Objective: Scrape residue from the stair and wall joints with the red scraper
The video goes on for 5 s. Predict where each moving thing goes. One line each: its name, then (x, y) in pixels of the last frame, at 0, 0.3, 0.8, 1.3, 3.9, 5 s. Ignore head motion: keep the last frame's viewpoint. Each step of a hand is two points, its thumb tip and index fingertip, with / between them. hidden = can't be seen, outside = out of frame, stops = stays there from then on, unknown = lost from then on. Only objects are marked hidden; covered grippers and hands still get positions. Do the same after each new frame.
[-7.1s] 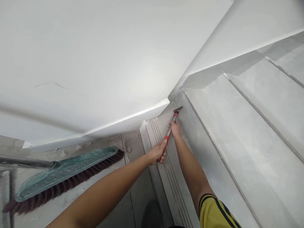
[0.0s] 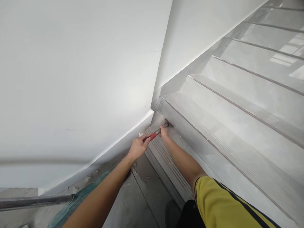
red-handled scraper: (157, 132) (158, 133) (156, 128) (154, 123) (148, 124) (154, 123)
left hand: (150, 137)/(151, 135) (152, 136)/(153, 135) (151, 133)/(151, 132) (147, 126)/(148, 126) (143, 127)/(143, 126) (154, 124)/(151, 124)
right hand: (159, 126)/(161, 127) (161, 126)/(163, 127) (159, 123)/(161, 125) (157, 120)/(159, 122) (154, 123)/(153, 118) (156, 118)/(158, 120)

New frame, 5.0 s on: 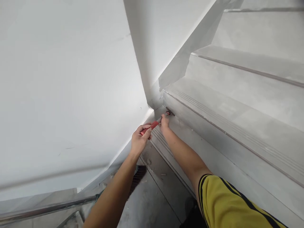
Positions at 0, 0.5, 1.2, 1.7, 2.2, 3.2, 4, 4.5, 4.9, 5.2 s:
red-handled scraper: (157, 123) (155, 121) (154, 121) (156, 122) (155, 114) (157, 109) (160, 118) (163, 123) (160, 127) (168, 127)
left hand: (151, 128)/(150, 127) (147, 125)/(147, 126) (145, 125)/(145, 125) (146, 125)/(145, 125) (151, 118)/(149, 118) (154, 108)/(151, 109) (162, 130)/(160, 127) (163, 152)/(170, 147) (162, 161)/(168, 151) (157, 159)/(162, 147)
right hand: (161, 115)/(163, 117) (160, 115)/(159, 116) (159, 116)/(158, 116) (160, 116)/(158, 116) (160, 110)/(158, 112) (161, 109)/(161, 112) (160, 108)/(162, 111) unknown

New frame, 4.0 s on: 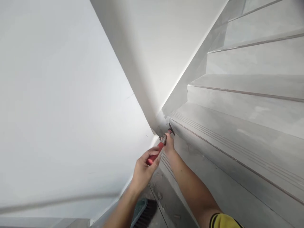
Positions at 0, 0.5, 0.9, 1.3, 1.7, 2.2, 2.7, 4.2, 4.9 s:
red-handled scraper: (162, 144) (163, 149) (163, 153) (175, 152) (175, 151) (172, 148) (174, 148) hidden (174, 148)
left hand: (159, 157)/(158, 154) (164, 180)/(171, 175) (161, 190)/(167, 180) (154, 187)/(160, 175) outside outside/(148, 221) outside/(144, 219) outside/(141, 216) (133, 227)/(141, 215)

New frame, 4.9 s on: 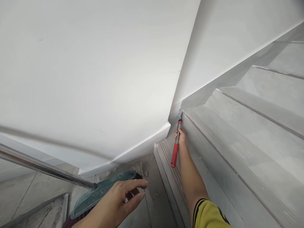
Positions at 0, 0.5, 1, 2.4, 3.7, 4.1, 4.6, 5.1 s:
red-handled scraper: (177, 141) (175, 139) (175, 143) (174, 142) (172, 143) (170, 142) (172, 145) (176, 151)
left hand: (144, 193)/(148, 185) (143, 192)/(148, 184) (142, 192)/(147, 184) (144, 191)/(150, 185) (144, 198)/(149, 191) (142, 193)/(147, 187) (142, 193)/(147, 185) (147, 202)/(153, 190)
right hand: (178, 126)/(178, 128) (177, 127)/(178, 129) (177, 128)/(177, 130) (178, 128)/(178, 130) (175, 130)/(176, 131) (175, 130)/(176, 132) (175, 131)/(177, 133) (175, 136)/(177, 136)

